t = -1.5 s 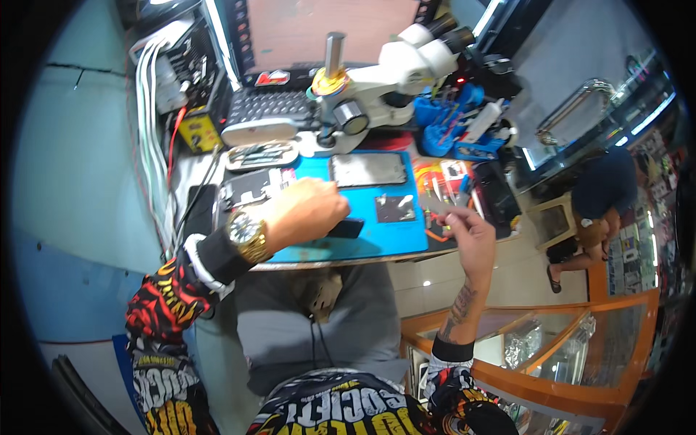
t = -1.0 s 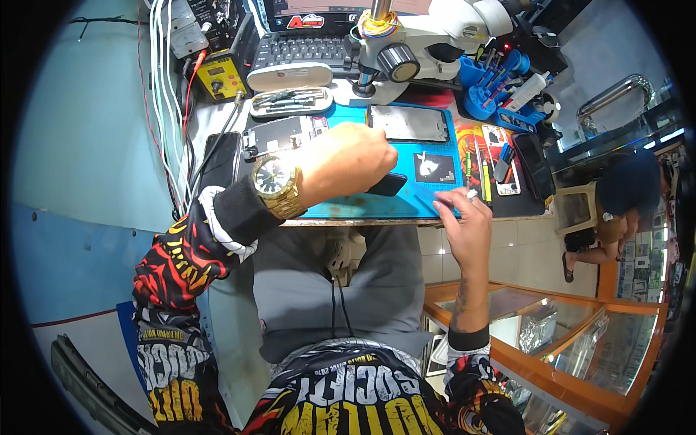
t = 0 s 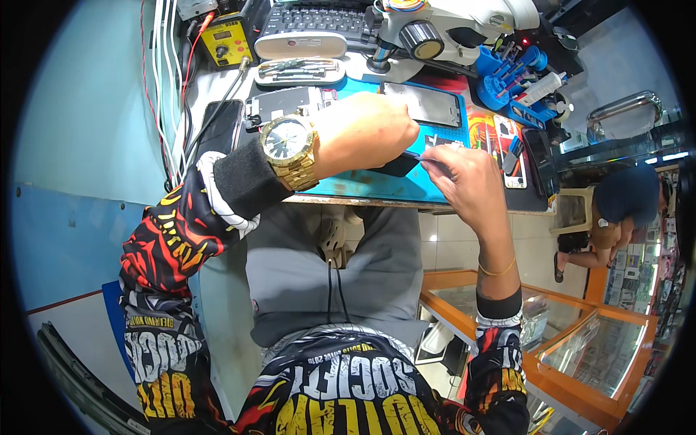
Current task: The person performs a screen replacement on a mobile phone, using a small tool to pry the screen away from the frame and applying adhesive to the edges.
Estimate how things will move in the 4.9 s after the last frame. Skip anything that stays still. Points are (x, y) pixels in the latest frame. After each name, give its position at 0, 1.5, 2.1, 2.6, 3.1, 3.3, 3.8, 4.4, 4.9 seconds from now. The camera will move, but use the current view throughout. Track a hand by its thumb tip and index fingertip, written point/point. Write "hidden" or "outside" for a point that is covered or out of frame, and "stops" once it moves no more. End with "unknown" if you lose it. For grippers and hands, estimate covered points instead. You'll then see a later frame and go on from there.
black smartphone: (389, 165) (358, 154) (323, 167) stops
thin clear plastic pry card: (430, 164) (413, 156) (390, 214) (370, 237) (368, 238) (367, 237) (367, 232) stops
left hand: (385, 142)/(388, 140) (342, 160)/(346, 134) (306, 120)/(311, 90) (280, 123)/(324, 106) (283, 122)/(327, 110) stops
right hand: (425, 164)/(428, 158) (407, 157)/(415, 151) (371, 190)/(372, 193) (359, 204)/(358, 211) (356, 203)/(355, 211) (356, 200)/(355, 208) (355, 195)/(353, 202) (354, 192)/(352, 198) (355, 189)/(352, 196)

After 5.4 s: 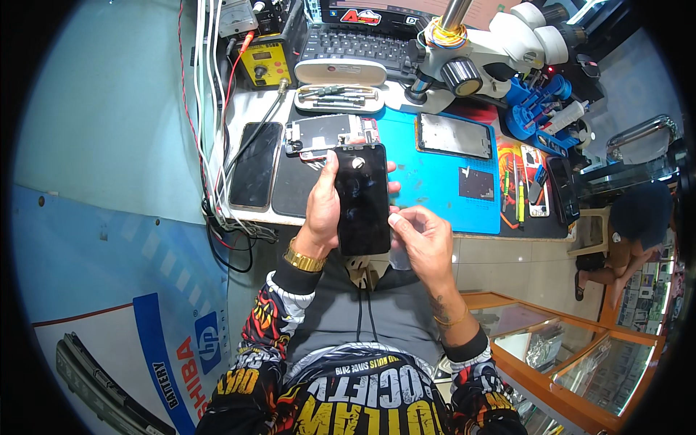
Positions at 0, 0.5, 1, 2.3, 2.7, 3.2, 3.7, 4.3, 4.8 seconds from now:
black smartphone: (363, 200) (363, 200) (363, 201) (367, 205) (367, 205) (367, 210) stops
thin clear plastic pry card: (401, 251) (401, 249) (401, 246) (405, 225) (406, 225) (407, 231) (405, 229) (405, 222) (405, 217)
left hand: (327, 152)/(367, 145) (327, 152)/(367, 143) (325, 152)/(368, 143) (332, 154)/(372, 147) (335, 152)/(378, 146) (336, 150)/(377, 151) (336, 153)/(376, 154) stops
right hand: (392, 214)/(389, 220) (392, 213)/(388, 215) (393, 209)/(390, 216) (396, 187)/(394, 195) (397, 190)/(395, 199) (397, 195)/(395, 203) (396, 192)/(392, 200) (398, 184)/(395, 193) (398, 178)/(395, 188)

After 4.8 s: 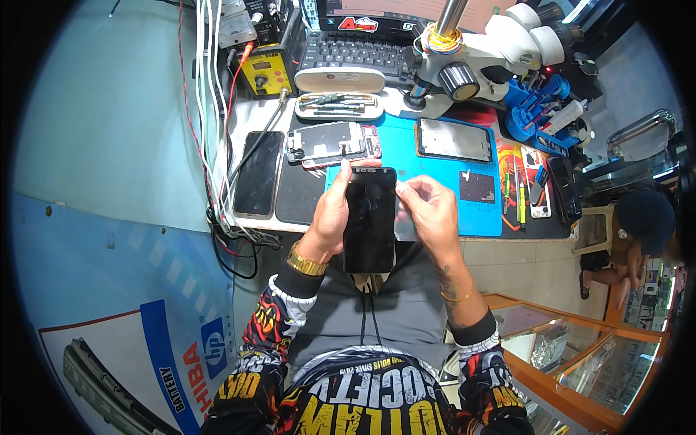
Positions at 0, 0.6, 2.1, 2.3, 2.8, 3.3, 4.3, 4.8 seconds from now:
black smartphone: (370, 220) (367, 298) (366, 332) (363, 334) (348, 348) (344, 357) (347, 361) (347, 362)
thin clear plastic pry card: (407, 222) (404, 301) (413, 335) (416, 341) (416, 361) (410, 371) (408, 363) (409, 360)
left hand: (341, 162)/(379, 165) (334, 243)/(381, 245) (348, 282)/(392, 288) (356, 286)/(396, 297) (368, 304)/(397, 331) (374, 321)/(395, 346) (382, 327)/(399, 349) (381, 328)/(395, 356)
right hand: (399, 183)/(396, 193) (399, 270)/(396, 276) (408, 307)/(404, 311) (408, 314)/(405, 317) (401, 341)/(403, 342) (396, 355)/(398, 356) (392, 344)/(395, 346) (391, 341)/(393, 342)

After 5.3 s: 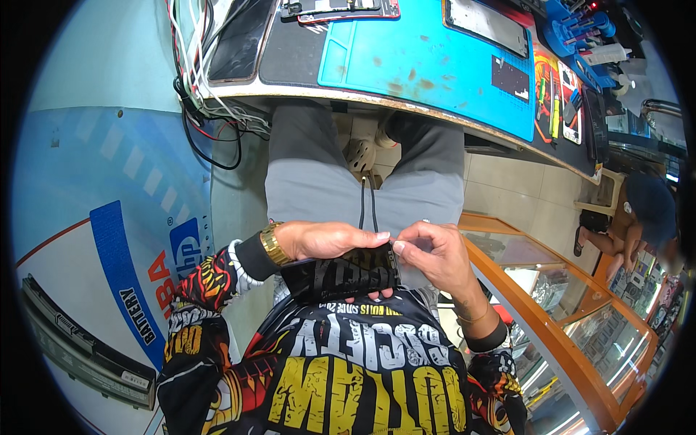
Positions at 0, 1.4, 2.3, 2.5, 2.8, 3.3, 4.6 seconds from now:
black smartphone: (340, 272) (338, 209) (337, 214) (337, 218) (339, 218) (342, 220) (339, 230)
thin clear plastic pry card: (414, 272) (390, 263) (402, 279) (403, 277) (409, 281) stops
left hand: (385, 224)/(398, 269) (260, 179)/(311, 143) (268, 171)/(325, 148) (271, 178)/(324, 153) (274, 176)/(329, 154) (285, 174)/(340, 156) (276, 200)/(320, 175)
right hand: (395, 244)/(396, 246) (399, 244)/(397, 237) (399, 249)/(398, 251) (402, 248)/(400, 253) (400, 252)/(399, 256) (401, 256)/(401, 261) (400, 249)/(399, 256)

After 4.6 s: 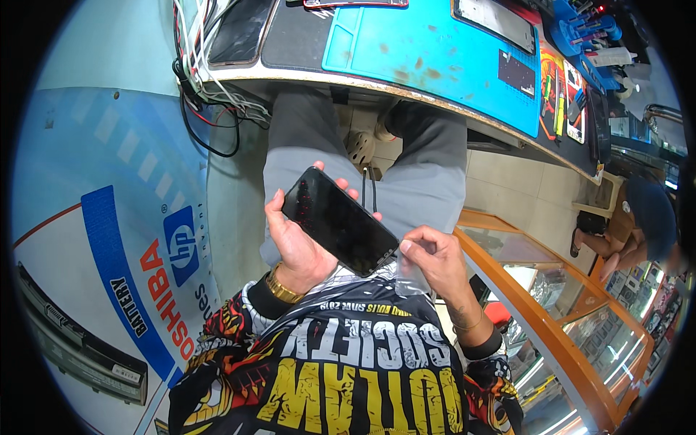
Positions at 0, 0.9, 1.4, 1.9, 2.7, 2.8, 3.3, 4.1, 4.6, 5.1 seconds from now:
thin clear plastic pry card: (411, 276) (412, 273) (419, 279) (412, 280) (412, 289) (412, 289) (407, 291) (407, 289) (406, 283) (406, 278)
left hand: (274, 188)/(320, 163) (275, 183)/(321, 158) (284, 172)/(335, 156) (282, 178)/(329, 160) (292, 156)/(351, 147) (294, 157)/(350, 147) (301, 168)/(337, 162) (305, 171)/(343, 166) (309, 171)/(348, 169) (308, 170)/(348, 169)
right hand: (401, 242)/(399, 249) (400, 240)/(399, 246) (400, 249)/(400, 255) (396, 249)/(398, 254) (393, 262)/(395, 266) (393, 262)/(395, 266) (389, 263)/(393, 268) (389, 260)/(393, 264) (388, 254)/(392, 259) (387, 247)/(392, 251)

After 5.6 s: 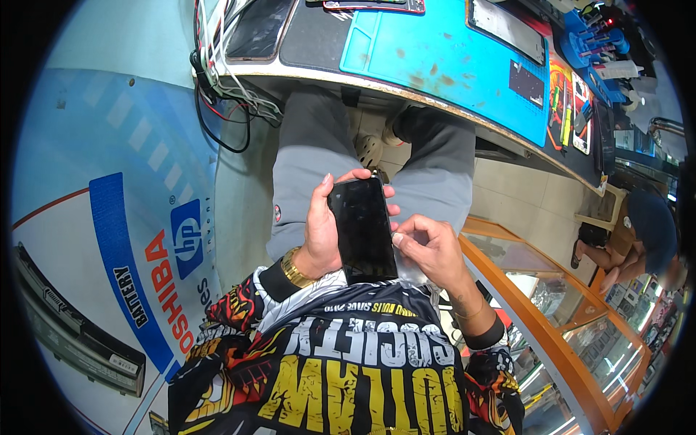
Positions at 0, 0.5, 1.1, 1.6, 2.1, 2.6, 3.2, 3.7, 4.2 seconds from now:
black smartphone: (362, 232) (364, 229) (373, 237) (373, 248) (366, 252) (363, 239) (352, 234) (354, 237) (357, 227)
thin clear plastic pry card: (410, 269) (412, 264) (417, 251) (419, 256) (411, 265) (410, 267) (404, 274) (405, 274) (404, 269)
left hand: (325, 174)/(365, 175) (319, 168)/(375, 171) (329, 173)/(388, 182) (331, 194)/(392, 209) (343, 220)/(386, 215) (352, 200)/(386, 196) (342, 187)/(368, 180) (341, 201)/(374, 191) (321, 164)/(365, 165)
right hand: (394, 236)/(397, 241) (397, 233)/(399, 237) (405, 221)/(407, 224) (409, 240)/(415, 236) (399, 245)/(403, 242) (401, 239)/(403, 238) (390, 248)/(393, 249) (392, 250)/(394, 250) (390, 242)/(391, 245)

